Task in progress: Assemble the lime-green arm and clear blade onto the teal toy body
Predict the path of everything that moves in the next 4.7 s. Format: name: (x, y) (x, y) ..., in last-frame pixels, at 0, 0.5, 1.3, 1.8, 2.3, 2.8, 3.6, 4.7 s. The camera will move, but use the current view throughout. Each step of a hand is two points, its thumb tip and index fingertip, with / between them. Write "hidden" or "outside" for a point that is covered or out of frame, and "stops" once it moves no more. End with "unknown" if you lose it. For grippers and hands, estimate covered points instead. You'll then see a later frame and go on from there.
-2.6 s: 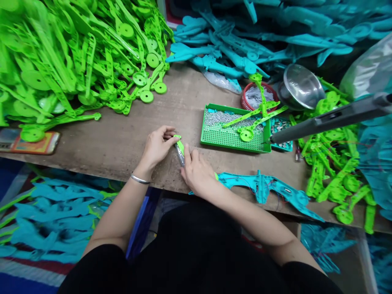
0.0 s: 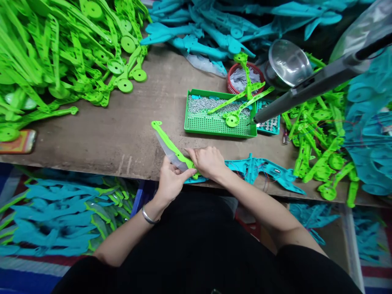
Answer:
lime-green arm cover with round disc: (173, 149) (175, 146) (188, 136) (185, 140) (181, 141) (176, 144) stops
lime-green arm with clear blade: (170, 154) (172, 152) (186, 141) (183, 144) (177, 147) (173, 151) (171, 152) (169, 148)
teal toy body: (251, 168) (251, 168) (230, 159) (228, 160) (226, 160) (248, 157) (249, 160) (245, 160)
small red-handled screwdriver: (285, 136) (285, 136) (285, 136) (285, 136) (285, 136) (285, 136) (286, 142) (217, 174)
left hand: (199, 170)/(180, 156) (204, 172)/(196, 162) (185, 170)/(200, 158) (183, 171)/(199, 159) (175, 164)/(194, 161) (193, 175)/(186, 169) (188, 177)/(182, 173) (193, 173)/(180, 145)
right hand: (185, 149)/(194, 158) (188, 147)/(188, 148) (194, 143)/(190, 146) (192, 142)/(191, 152) (184, 139)/(197, 155) (187, 142)/(192, 146) (293, 142)/(299, 140) (223, 176)/(215, 176)

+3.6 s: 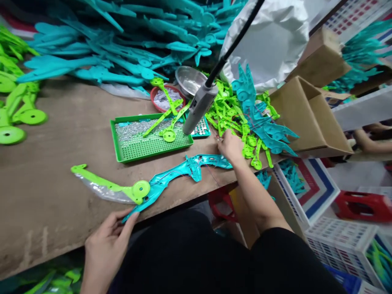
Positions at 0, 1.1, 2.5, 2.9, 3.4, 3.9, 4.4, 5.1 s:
lime-green arm cover with round disc: (113, 186) (111, 184) (111, 186) (106, 184) (108, 182) (39, 178) (2, 190) (20, 188)
lime-green arm with clear blade: (109, 194) (105, 190) (106, 191) (96, 188) (99, 186) (116, 189) (114, 188) (120, 190)
small red-handled screwdriver: (219, 140) (169, 193) (150, 200) hidden hidden hidden (155, 168) (156, 162)
left hand: (139, 212)/(134, 209) (146, 204)/(120, 180) (145, 203)/(124, 180) (143, 200)/(136, 177) (145, 194)/(138, 180) (11, 203)/(38, 170) (60, 193)/(15, 172) (132, 202)/(128, 184)
right hand: (222, 138)/(226, 136) (174, 194)/(168, 196) (152, 198)/(150, 197) (152, 198)/(153, 195) (153, 191)/(155, 189) (153, 191)/(156, 191) (160, 167)/(161, 170) (148, 182)/(143, 179)

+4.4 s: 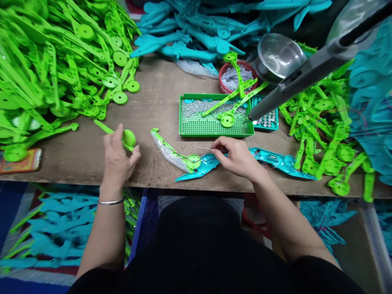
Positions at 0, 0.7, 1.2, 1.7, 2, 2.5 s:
left hand: (139, 147)/(121, 124) (182, 172)/(182, 155) (183, 174)/(185, 165) (185, 173)/(187, 164) stops
right hand: (213, 150)/(213, 153) (198, 160)/(194, 156) (192, 163)/(190, 160) (194, 164)/(191, 166) (194, 168)/(189, 168) (194, 171)/(190, 170)

